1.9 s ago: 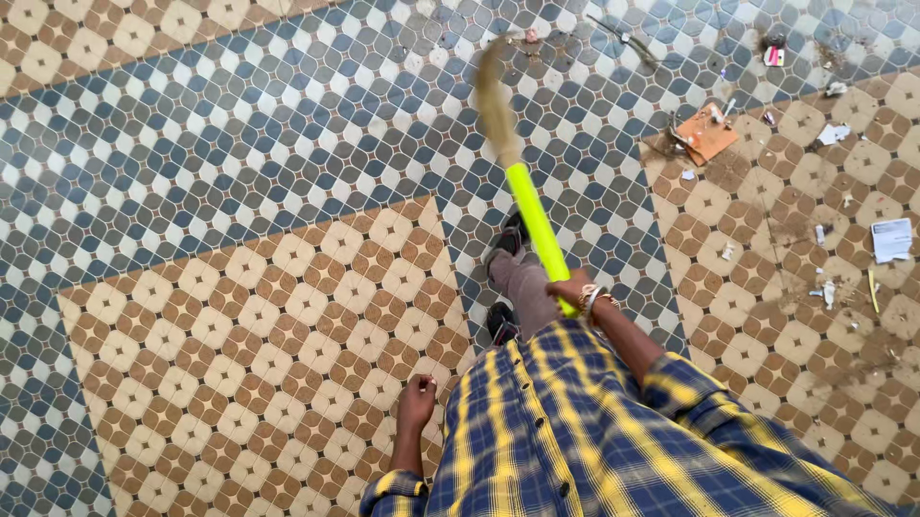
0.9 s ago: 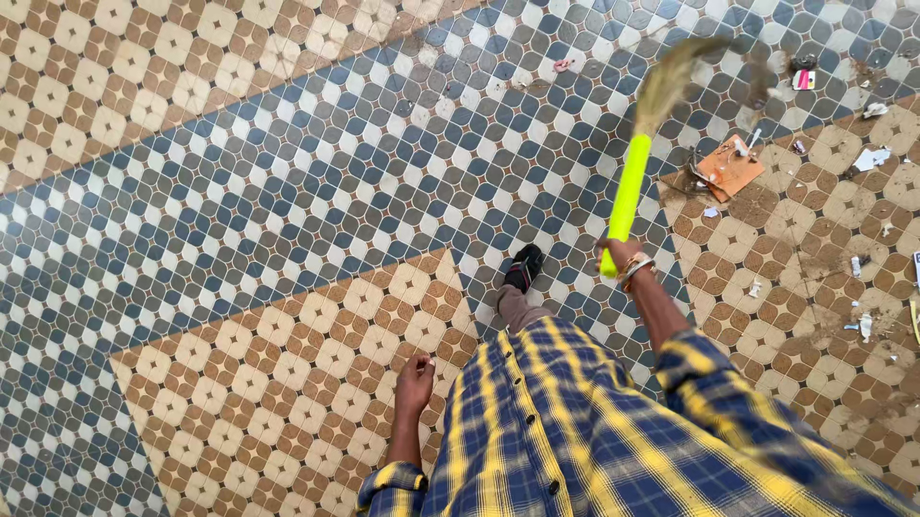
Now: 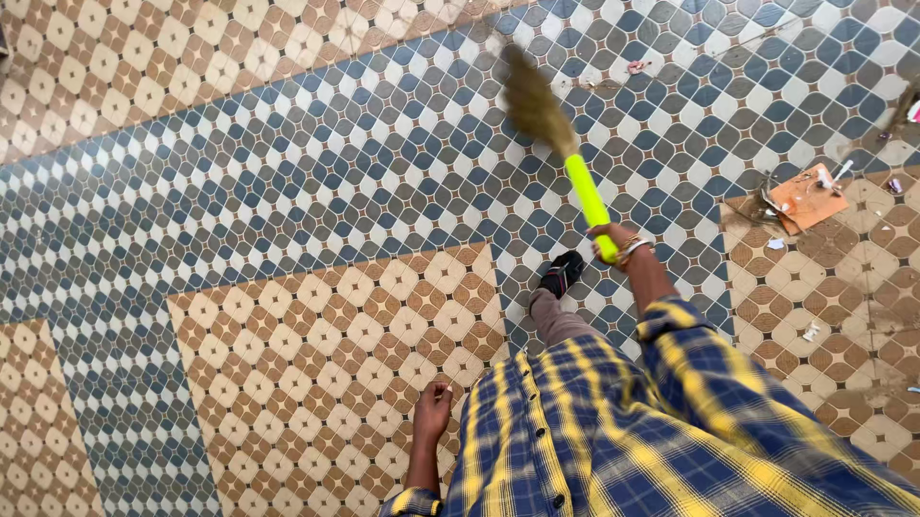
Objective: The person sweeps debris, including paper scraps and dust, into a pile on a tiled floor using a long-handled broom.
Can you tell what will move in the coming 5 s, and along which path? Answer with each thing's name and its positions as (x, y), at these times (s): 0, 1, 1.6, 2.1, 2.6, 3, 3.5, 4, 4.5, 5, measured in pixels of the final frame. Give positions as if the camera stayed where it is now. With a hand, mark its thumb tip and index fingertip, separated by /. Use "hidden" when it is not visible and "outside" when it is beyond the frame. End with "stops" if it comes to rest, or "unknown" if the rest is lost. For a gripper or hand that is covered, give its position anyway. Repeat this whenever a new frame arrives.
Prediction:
grass broom with neon yellow handle: (572, 158) (599, 168) (658, 38) (417, 89) outside outside (557, 12) outside outside outside
left hand: (449, 386)/(444, 385) (451, 305)/(448, 302) (415, 221)/(413, 221) (383, 179)/(381, 179) (367, 169)/(367, 174) (382, 157)/(381, 160) (376, 151)/(375, 154) (369, 150)/(367, 154) (377, 85)/(376, 92) (392, 11)/(389, 24)
right hand: (586, 231)/(590, 233) (608, 257)/(611, 257) (597, 181)/(611, 180) (472, 159)/(486, 159) (574, 62)/(581, 73) (520, 105)/(537, 103) (559, 91)/(564, 101) (577, 70)/(586, 74) (491, 34)/(506, 42) outside

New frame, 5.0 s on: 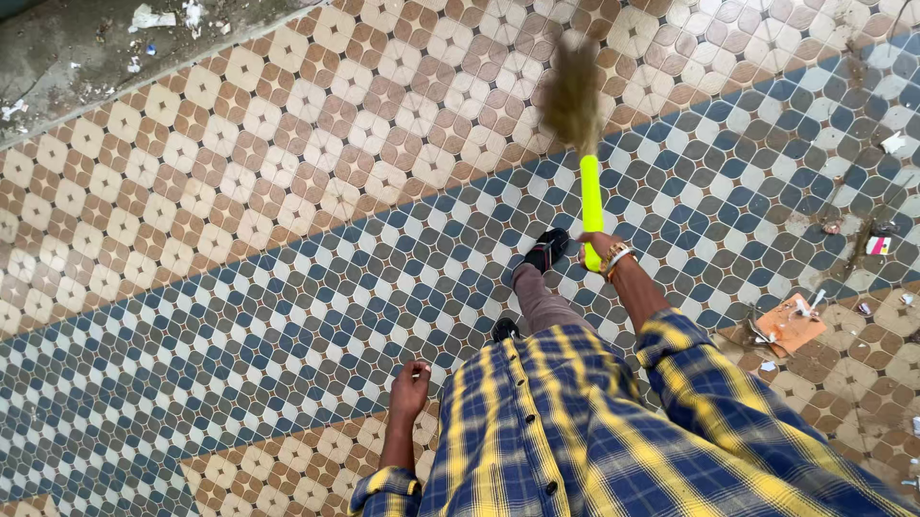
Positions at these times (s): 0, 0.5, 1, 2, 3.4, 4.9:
grass broom with neon yellow handle: (588, 159) (472, 142) (582, 89) outside outside outside
left hand: (427, 364)/(423, 363) (438, 328)/(434, 326) (425, 328)/(419, 327) (468, 73)/(500, 102) (411, 79)/(428, 87) (345, 118)/(346, 122)
right hand: (577, 235)/(580, 237) (517, 239)/(519, 239) (591, 153)/(590, 156) (524, 5)/(494, 18) (393, 63)/(403, 75) outside

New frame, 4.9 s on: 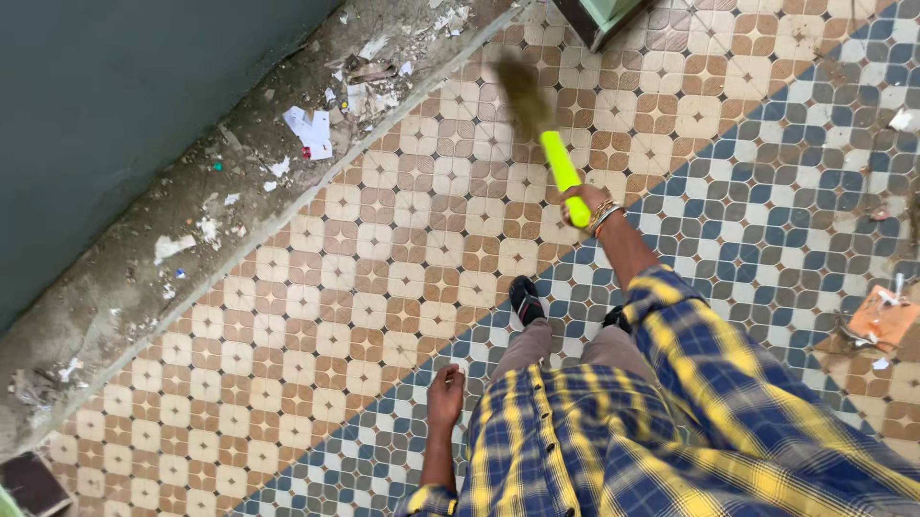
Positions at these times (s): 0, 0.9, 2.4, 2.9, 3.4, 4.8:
grass broom with neon yellow handle: (549, 136) (550, 72) (830, 44) (770, 82) (912, 64) (644, 120)
left hand: (461, 370)/(456, 365) (508, 279)/(501, 275) (572, 188)/(557, 189) (593, 166)/(580, 166) (584, 179)/(569, 179) (491, 171)/(483, 167)
right hand: (560, 193)/(560, 195) (580, 141)/(579, 147) (785, 123)/(783, 128) (770, 187)/(764, 190) (839, 155)/(839, 164) (636, 227)/(651, 224)

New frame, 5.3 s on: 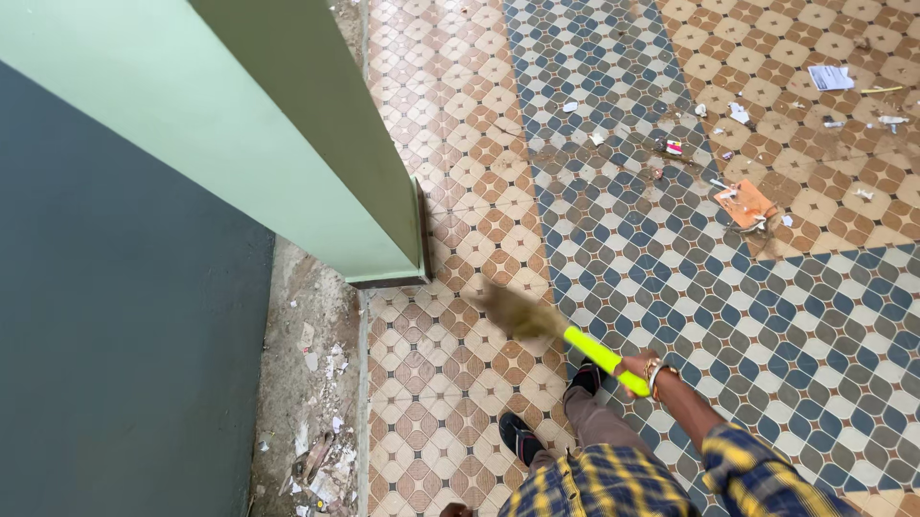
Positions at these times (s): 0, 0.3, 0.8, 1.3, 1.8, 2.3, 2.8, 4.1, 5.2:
grass broom with neon yellow handle: (569, 333) (610, 275) (622, 329) (648, 220) (585, 335) (662, 225) (692, 222) (600, 111) (587, 134)
left hand: (474, 493)/(464, 491) (484, 478)/(476, 476) (542, 383)/(529, 387) (542, 393)/(531, 393) (555, 387)/(544, 388) (536, 403)/(524, 404) (562, 335)/(549, 337) (488, 215)/(478, 224) (476, 212)/(468, 220)
right hand: (609, 368)/(616, 373) (632, 362)/(642, 358) (689, 372)/(693, 375) (674, 291)/(682, 284) (679, 386)/(669, 369) (698, 282)/(702, 278) (708, 320)/(712, 327) (605, 153)/(606, 156) (582, 167)/(583, 170)

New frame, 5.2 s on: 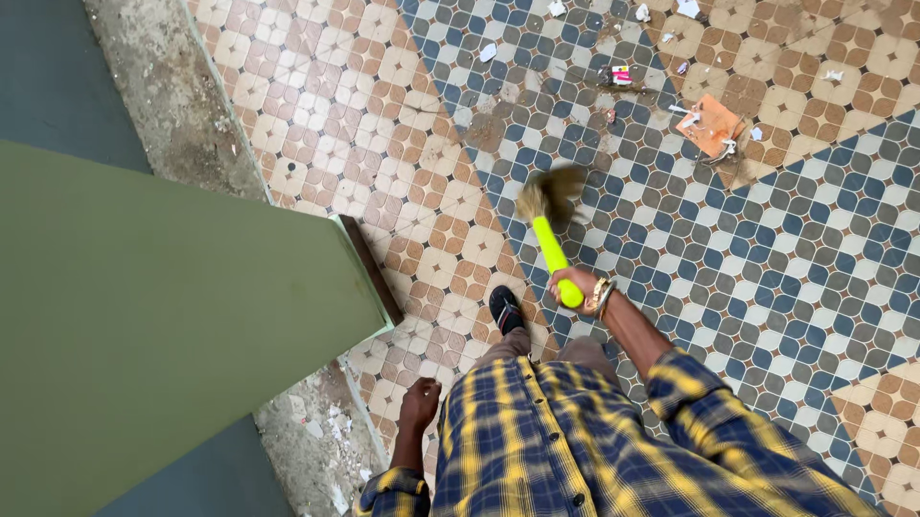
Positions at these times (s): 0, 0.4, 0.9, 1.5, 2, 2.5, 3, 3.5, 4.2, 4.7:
grass broom with neon yellow handle: (542, 227) (492, 238) (432, 262) (419, 285) (489, 197) (482, 288) (572, 188) (696, 265) (716, 281) (630, 102)
left hand: (441, 380)/(433, 378) (451, 373)/(445, 370) (427, 415)/(423, 411) (429, 408)/(426, 405) (433, 404)/(428, 402) (436, 384)/(432, 379) (464, 406)/(454, 404) (558, 390)/(544, 382) (528, 324)/(516, 323) (480, 264)/(469, 265)
right hand: (549, 279)/(551, 280) (573, 355)/(575, 350) (485, 303)/(489, 299) (507, 346)/(512, 345) (528, 273)/(536, 272) (548, 344)/(554, 338) (593, 284)/(600, 280) (706, 392)/(712, 394) (686, 338)/(686, 343) (628, 208)/(626, 211)

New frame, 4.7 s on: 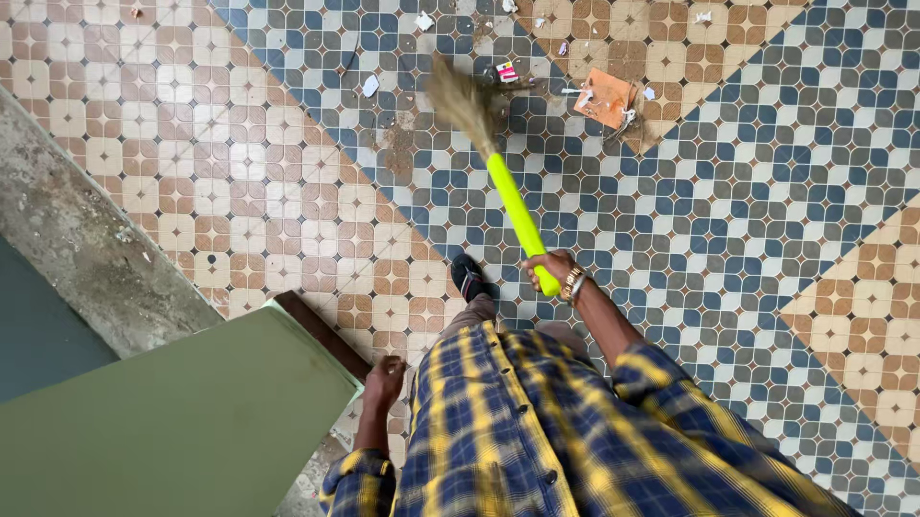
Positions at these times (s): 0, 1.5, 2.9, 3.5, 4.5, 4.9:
grass broom with neon yellow handle: (496, 164) (479, 210) (573, 216) (481, 121) (670, 150) (624, 56)
orange paper piece: (604, 98) (604, 98) (604, 98) (604, 98) (604, 98) outside
small pink and white packet: (506, 72) (506, 72) (506, 72) (506, 72) (506, 72) outside
left hand: (404, 359)/(396, 357) (383, 334)/(380, 335) (405, 316)/(399, 315) (391, 330)/(385, 329) (491, 201)/(481, 203) (547, 157)/(535, 157)
right hand: (525, 266)/(525, 267) (487, 295)/(489, 298) (541, 274)/(544, 276) (518, 238)/(522, 236) (643, 226)/(642, 232) (669, 192)/(678, 175)

